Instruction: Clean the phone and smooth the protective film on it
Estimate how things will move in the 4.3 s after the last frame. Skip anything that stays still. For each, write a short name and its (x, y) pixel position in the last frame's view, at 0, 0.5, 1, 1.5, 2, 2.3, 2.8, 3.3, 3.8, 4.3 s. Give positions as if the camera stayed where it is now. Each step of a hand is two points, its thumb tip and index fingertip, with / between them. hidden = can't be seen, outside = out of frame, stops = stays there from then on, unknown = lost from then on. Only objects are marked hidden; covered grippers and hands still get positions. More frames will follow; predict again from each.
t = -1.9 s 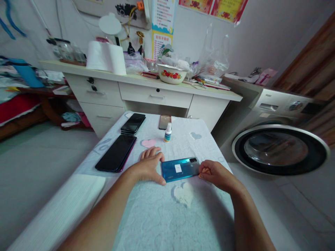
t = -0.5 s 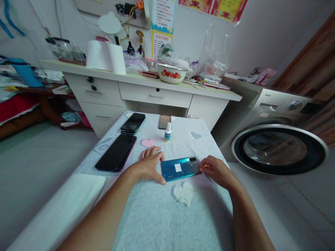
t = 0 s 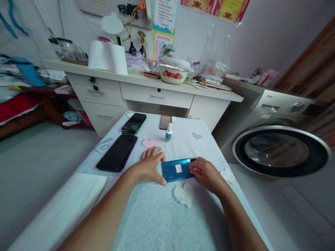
right hand: (194, 171)/(191, 174) (198, 169)/(195, 170) (199, 163)/(196, 164) (196, 164)/(193, 164) (202, 164)/(199, 165) (202, 167)/(200, 168) (201, 162)/(198, 163) (204, 166)/(201, 168) (206, 173)/(203, 174) (196, 175)/(194, 179)

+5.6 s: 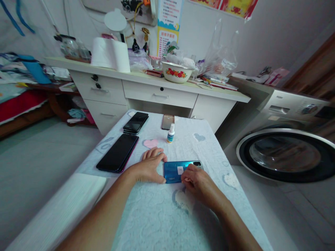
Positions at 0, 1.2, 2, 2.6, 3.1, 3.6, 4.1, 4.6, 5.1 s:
blue smartphone with white sticker: (182, 171) (182, 168) (177, 171) (182, 169) (175, 172) (180, 170) stops
small white wipe: hidden hidden (178, 172) (173, 166) (170, 162) hidden hidden hidden hidden
left hand: (161, 183)/(165, 164) (159, 162)/(165, 163) (158, 160)/(165, 163) stops
right hand: (187, 181)/(185, 186) (175, 183)/(170, 186) (180, 170)/(176, 172) (175, 177)/(170, 178) (169, 164)/(166, 163) (170, 168)/(166, 171) (169, 182)/(166, 187) (165, 170)/(163, 174) (168, 178)/(165, 183)

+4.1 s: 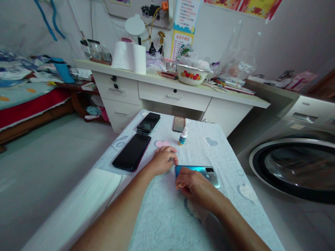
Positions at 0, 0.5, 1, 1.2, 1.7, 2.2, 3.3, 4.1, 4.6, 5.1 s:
left hand: (171, 162)/(177, 166) (171, 162)/(177, 165) (171, 162)/(177, 166) (171, 161)/(177, 165) (170, 161)/(176, 159) stops
right hand: (184, 187)/(181, 192) (179, 174)/(177, 177) (182, 182)/(179, 187) (180, 176)/(178, 180) (179, 165)/(176, 168) (179, 172)/(177, 177) (180, 166)/(178, 169) (179, 167)/(175, 170) (180, 180)/(178, 185) (181, 186)/(179, 191)

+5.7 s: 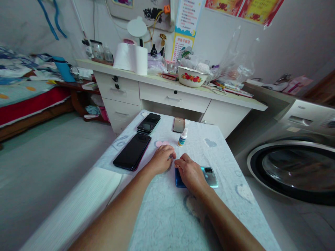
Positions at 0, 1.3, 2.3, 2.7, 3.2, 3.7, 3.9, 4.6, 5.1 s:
left hand: (170, 159)/(175, 159) (175, 162)/(175, 160) (172, 160)/(176, 160) (172, 161)/(175, 160) (172, 160)/(175, 160) (172, 160)/(176, 160) (172, 160)/(175, 160) (174, 161)/(176, 160) (176, 166)/(176, 160)
right hand: (179, 166)/(175, 168) (192, 164)/(190, 167) (179, 168)/(176, 172) (181, 180)/(179, 186) (180, 181)/(177, 185) (178, 166)/(174, 167) (181, 165)/(178, 168) (184, 166)/(183, 170) (189, 165)/(187, 169)

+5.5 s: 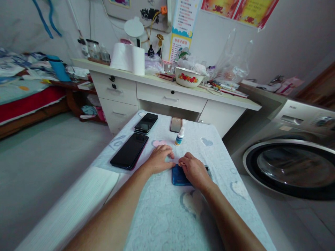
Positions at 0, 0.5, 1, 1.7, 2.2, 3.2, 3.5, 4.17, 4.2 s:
blue smartphone with white sticker: (189, 176) (191, 174) (192, 174) (195, 173) stops
right hand: (182, 163)/(180, 168) (193, 163)/(192, 168) (198, 163)/(195, 167) (193, 163)/(190, 167) (186, 164)/(181, 165) (201, 163)/(198, 166) (204, 163)/(202, 166) stops

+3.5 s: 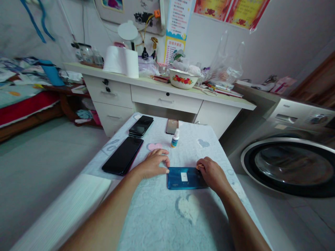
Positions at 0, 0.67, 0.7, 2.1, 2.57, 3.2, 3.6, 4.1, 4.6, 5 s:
right hand: (200, 166)/(197, 168) (203, 166)/(200, 169) (202, 166)/(199, 169) (181, 171)/(177, 173) (181, 173)/(178, 176) (183, 188)/(180, 193) (179, 173)/(176, 176) (177, 174)/(173, 178) (177, 188)/(171, 192) (174, 176)/(171, 178)

